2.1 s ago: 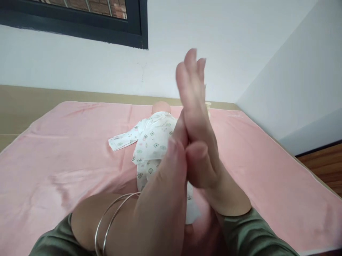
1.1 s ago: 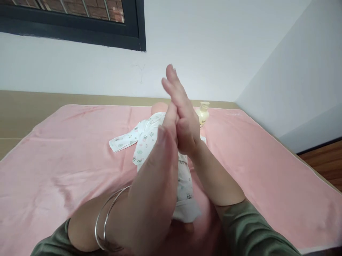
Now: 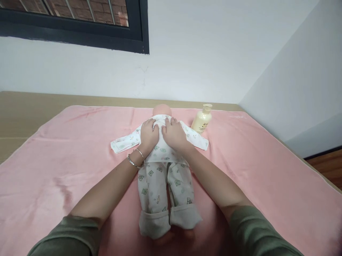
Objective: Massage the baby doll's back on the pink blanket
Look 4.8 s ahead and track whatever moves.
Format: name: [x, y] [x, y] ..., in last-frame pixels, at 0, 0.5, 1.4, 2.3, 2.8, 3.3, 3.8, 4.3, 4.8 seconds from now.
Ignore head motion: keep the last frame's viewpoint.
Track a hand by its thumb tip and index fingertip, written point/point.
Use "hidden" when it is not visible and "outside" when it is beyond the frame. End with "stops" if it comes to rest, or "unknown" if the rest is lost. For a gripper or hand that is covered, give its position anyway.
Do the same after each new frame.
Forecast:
left hand: [155, 124]/[158, 120] [155, 125]/[158, 119] [155, 124]/[157, 120] [163, 129]/[164, 128] [157, 123]/[160, 126] [159, 124]/[159, 123] [160, 124]/[159, 119] [163, 127]/[161, 124] [158, 123]/[159, 125]
right hand: [163, 126]/[165, 118] [164, 125]/[168, 117] [160, 128]/[158, 119] [166, 122]/[169, 121] [164, 128]/[164, 128] [164, 126]/[166, 124] [165, 121]/[167, 119] [165, 122]/[167, 120] [162, 129]/[161, 124]

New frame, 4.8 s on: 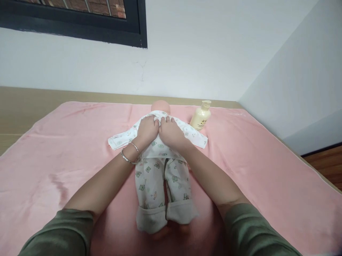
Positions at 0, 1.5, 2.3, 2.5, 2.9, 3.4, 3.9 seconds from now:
right hand: [160, 126]/[159, 120] [161, 122]/[162, 120] [162, 124]/[164, 120] [163, 120]/[164, 120] [162, 124]/[163, 120] [164, 118]/[167, 117] [162, 121]/[163, 116]

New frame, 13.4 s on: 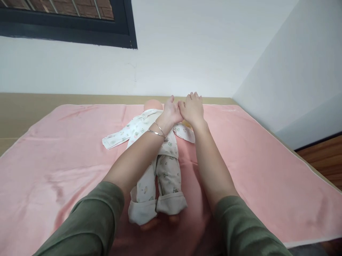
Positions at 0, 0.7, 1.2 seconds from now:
right hand: [182, 100]/[186, 95] [185, 100]/[186, 102] [177, 108]/[182, 100]

